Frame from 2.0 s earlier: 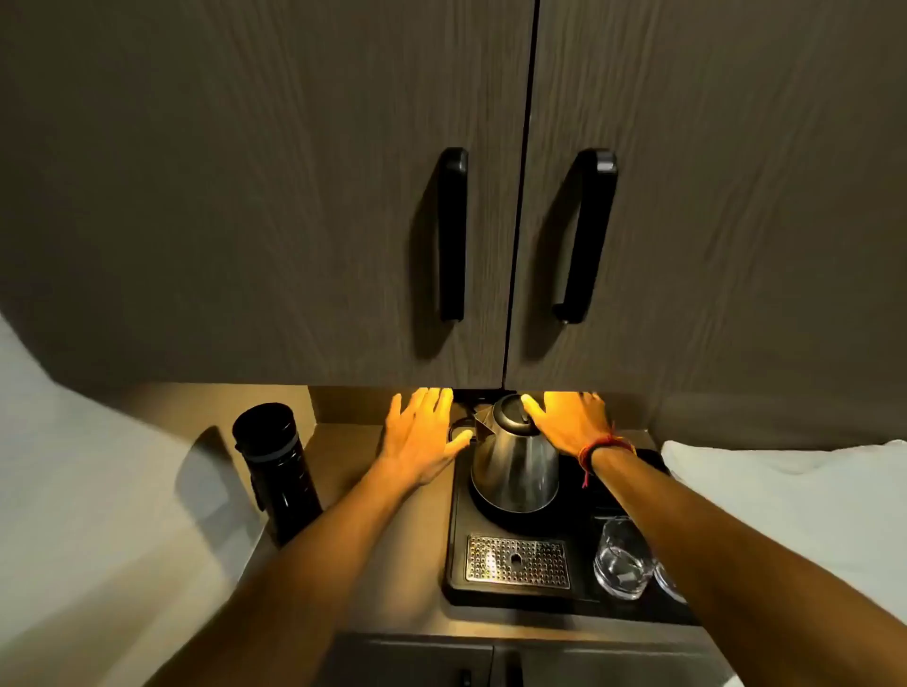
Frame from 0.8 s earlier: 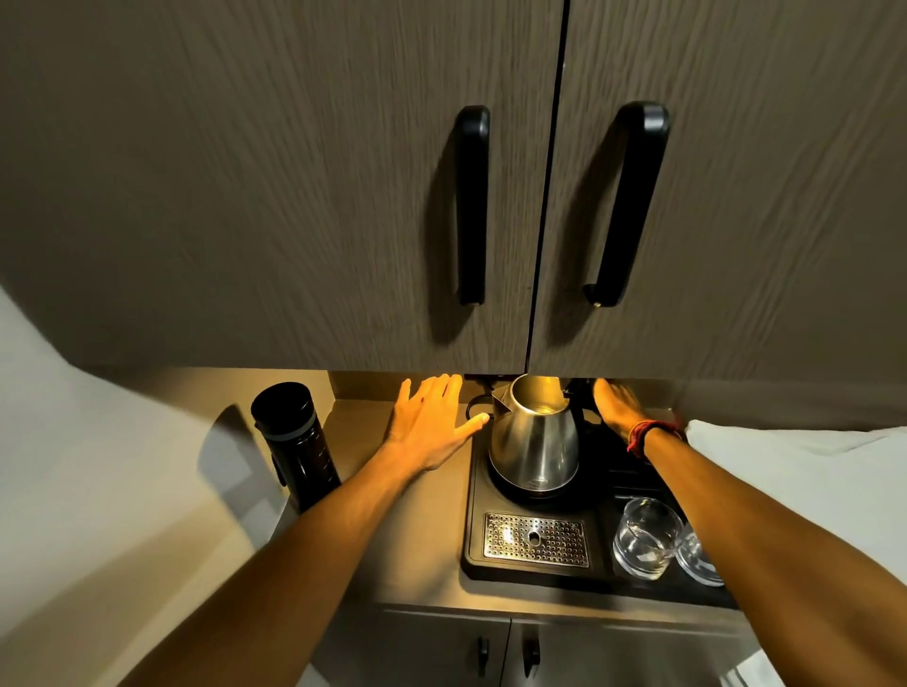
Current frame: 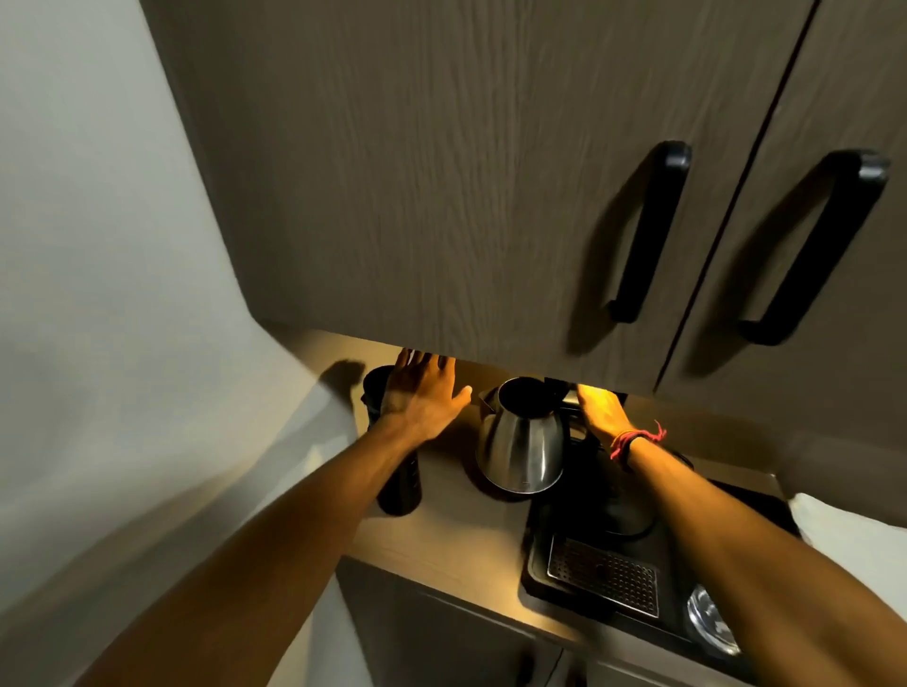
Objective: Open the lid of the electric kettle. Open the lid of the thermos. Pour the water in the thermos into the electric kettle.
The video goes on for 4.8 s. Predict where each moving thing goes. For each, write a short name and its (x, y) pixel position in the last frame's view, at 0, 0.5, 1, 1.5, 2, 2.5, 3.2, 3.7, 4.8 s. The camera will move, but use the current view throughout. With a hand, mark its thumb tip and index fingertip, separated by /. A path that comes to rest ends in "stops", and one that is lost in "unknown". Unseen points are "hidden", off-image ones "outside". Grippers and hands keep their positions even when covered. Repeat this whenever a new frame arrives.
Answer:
stainless steel electric kettle: (521, 468) (472, 467) stops
round black thermos lid: (377, 385) (396, 387) (394, 383) (396, 369) (445, 541) (437, 545) stops

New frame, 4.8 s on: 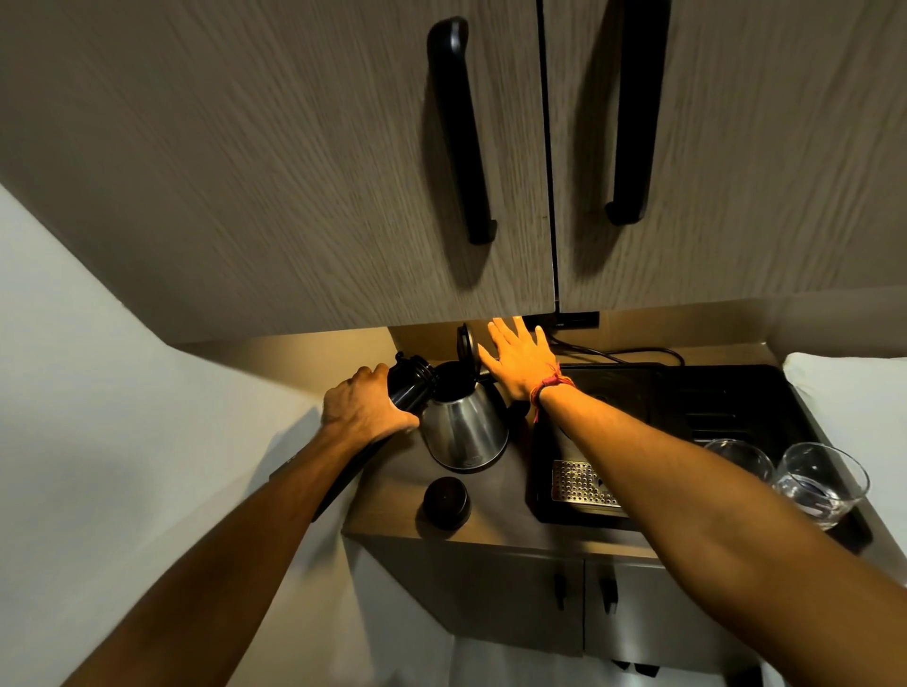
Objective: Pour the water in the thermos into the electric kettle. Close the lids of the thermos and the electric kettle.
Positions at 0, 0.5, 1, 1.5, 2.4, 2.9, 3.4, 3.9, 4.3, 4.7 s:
black thermos bottle: (366, 431) (359, 430) (359, 427) (383, 433) (336, 439) (336, 439) (336, 439) (336, 439) (339, 436) (353, 434)
round black thermos lid: (445, 501) (445, 501) (445, 501) (445, 501) (445, 501) (445, 501) (451, 510) (417, 453) (346, 365) (342, 375)
left hand: (413, 419)/(382, 379) (408, 419)/(379, 380) (411, 420)/(381, 379) (424, 419)/(393, 392) (385, 377)/(336, 343) (464, 417)/(430, 365) (432, 491)/(406, 433) (393, 516)/(369, 472) (387, 468)/(337, 430) (385, 466)/(353, 454)
right hand: (484, 352)/(494, 323) (483, 352)/(493, 325) (483, 352)/(493, 325) (496, 374)/(485, 338) (442, 374)/(460, 349) (452, 380)/(447, 353) (436, 492)/(437, 466) (396, 469)/(397, 411) (326, 398)/(321, 352) (328, 402)/(327, 345)

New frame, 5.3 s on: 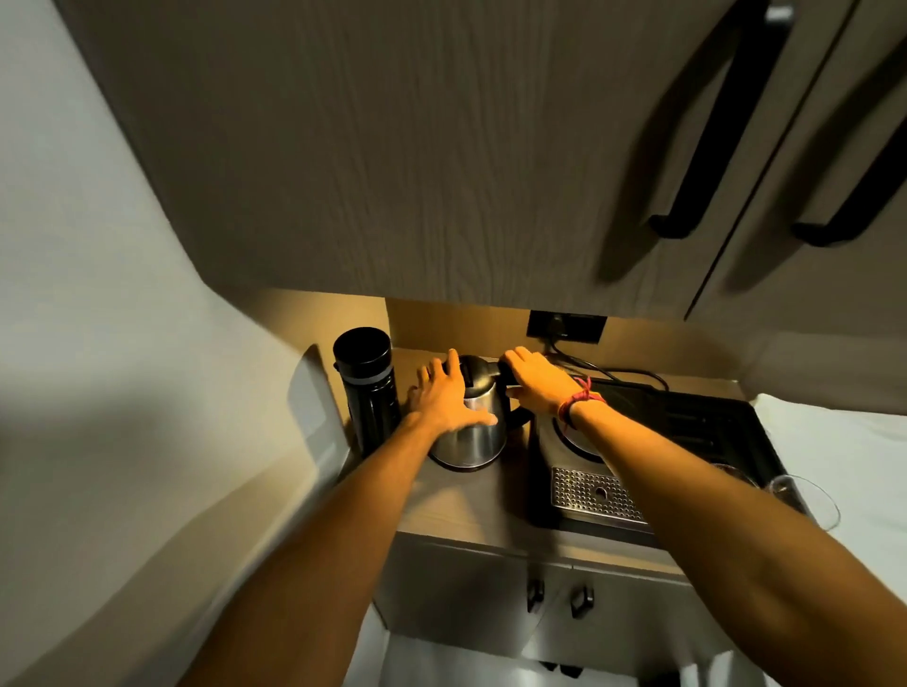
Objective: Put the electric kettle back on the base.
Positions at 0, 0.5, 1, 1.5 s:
stainless steel electric kettle: (472, 416) (526, 380) (621, 396) (630, 404)
left hand: (498, 421)/(451, 352) (553, 379)/(510, 325) (660, 394)/(617, 353) (667, 402)/(618, 343)
right hand: (523, 369)/(509, 351) (613, 369)/(609, 381) (699, 374)/(684, 381) (694, 390)/(714, 347)

